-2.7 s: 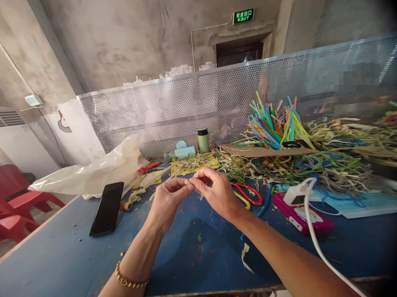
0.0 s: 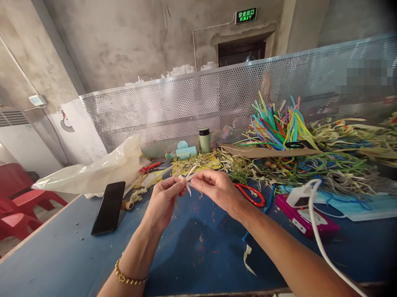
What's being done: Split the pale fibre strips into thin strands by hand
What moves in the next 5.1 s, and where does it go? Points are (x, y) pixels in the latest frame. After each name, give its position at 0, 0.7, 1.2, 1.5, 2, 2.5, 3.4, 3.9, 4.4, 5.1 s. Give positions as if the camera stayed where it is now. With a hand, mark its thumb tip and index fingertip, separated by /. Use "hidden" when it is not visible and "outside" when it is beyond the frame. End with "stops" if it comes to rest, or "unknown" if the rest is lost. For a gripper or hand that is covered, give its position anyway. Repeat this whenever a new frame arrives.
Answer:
pale fibre strip: (187, 181) (186, 186) (191, 189) (192, 188) (191, 189) (187, 187) (191, 190) (193, 192) (191, 193) (190, 194)
left hand: (188, 180)/(186, 189) (189, 183)/(186, 195) (195, 187)/(192, 198) (196, 190)/(196, 196) (196, 190)/(194, 195) (192, 190)/(189, 196) (195, 194)/(191, 198) (194, 195)/(188, 201) (195, 196)/(190, 202) (195, 195)/(185, 201)
right hand: (191, 181)/(192, 185) (193, 181)/(189, 186) (191, 183)/(194, 186) (191, 185)/(193, 185) (192, 186)/(193, 189) (195, 187)/(189, 182) (199, 188)/(203, 192) (203, 191)/(206, 194) (192, 190)/(198, 195) (195, 188)/(191, 192)

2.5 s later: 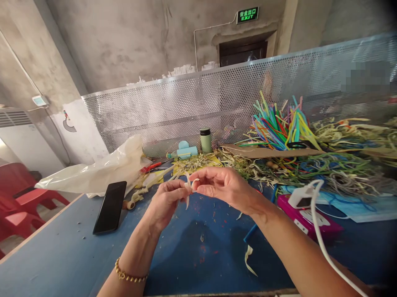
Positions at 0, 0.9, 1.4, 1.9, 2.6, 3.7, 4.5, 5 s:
pale fibre strip: (189, 187) (193, 190) (194, 192) (193, 193) (191, 193) (189, 210) (193, 195) (190, 194)
left hand: (193, 190)/(190, 196) (197, 194)/(192, 198) (196, 195)/(189, 201) (196, 196)/(191, 202) (197, 195)/(187, 201) (192, 213)/(187, 214) (197, 197)/(194, 202) (199, 199)/(195, 201)
right hand: (197, 187)/(191, 181) (200, 187)/(205, 192) (204, 191)/(207, 194) (194, 190)/(199, 195) (196, 188)/(193, 192) (195, 202)/(193, 205) (191, 176)/(191, 183) (189, 189)/(193, 192)

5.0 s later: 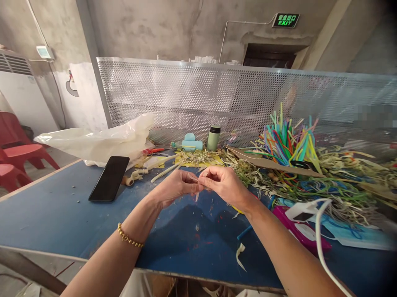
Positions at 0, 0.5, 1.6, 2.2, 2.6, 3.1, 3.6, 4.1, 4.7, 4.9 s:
pale fibre strip: (198, 185) (199, 186) (201, 178) (201, 178) (201, 180) (198, 171) stops
left hand: (208, 191)/(202, 192) (206, 187)/(202, 190) (205, 178)/(202, 174) (203, 172)/(202, 179) (207, 176)/(202, 182) (200, 171)/(197, 175) (200, 171)/(195, 175) (199, 170)/(196, 171) stops
right hand: (199, 179)/(201, 184) (200, 178)/(202, 185) (200, 173)/(202, 182) (202, 171)/(203, 177) (203, 171)/(202, 176) (197, 177)/(203, 189) (200, 182)/(202, 190) (198, 186)/(202, 194) (198, 188)/(202, 196) (197, 177)/(201, 188)

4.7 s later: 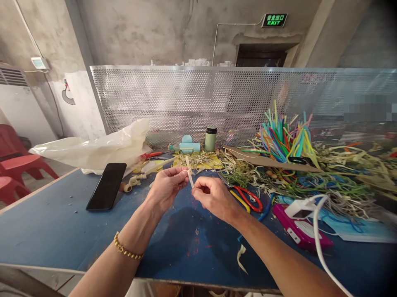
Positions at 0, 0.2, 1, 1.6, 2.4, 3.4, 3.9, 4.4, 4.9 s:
pale fibre strip: (190, 175) (192, 175) (194, 175) (195, 180) (198, 187) (200, 185) (198, 186) (198, 188) (198, 180)
left hand: (191, 171)/(189, 171) (193, 173)/(191, 171) (199, 176)/(195, 181) (197, 176)/(195, 183) (203, 182)/(201, 191) (208, 187)/(204, 190) (204, 181)/(205, 187) (204, 185)/(204, 190) (200, 178)/(196, 178)
right hand: (195, 191)/(199, 198) (193, 180)/(198, 190) (196, 182)/(200, 190) (198, 172)/(199, 180) (198, 175)/(200, 181) (200, 171)/(204, 178) (200, 171)/(202, 177) (201, 172)/(202, 178) (197, 174)/(197, 178)

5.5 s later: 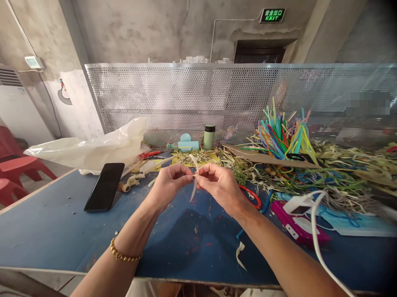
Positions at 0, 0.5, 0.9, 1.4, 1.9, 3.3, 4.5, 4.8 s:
left hand: (197, 176)/(194, 177) (200, 175)/(195, 181) (201, 179)/(197, 184) (199, 184)/(198, 187) (198, 178)/(196, 179) (197, 178)/(195, 182) (198, 176)/(195, 178) (198, 177)/(196, 178)

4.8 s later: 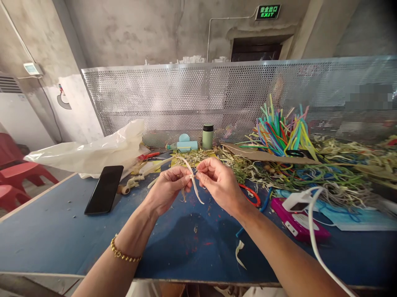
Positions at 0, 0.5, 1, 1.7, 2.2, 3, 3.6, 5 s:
pale fibre strip: (193, 177) (194, 178) (193, 178) (196, 185) (193, 174) stops
left hand: (195, 177)/(193, 178) (197, 179)/(196, 182) (196, 179)/(193, 182) (200, 186)/(199, 187) (193, 174)/(191, 178) (196, 175)/(196, 178) (194, 176)/(193, 180) (196, 174)/(198, 183)
right hand: (197, 173)/(198, 171) (199, 174)/(198, 172) (198, 173)/(198, 172) (194, 175)/(195, 179) (194, 176)/(195, 183) (196, 174)/(191, 173) (195, 179)/(194, 179) (198, 175)/(198, 179)

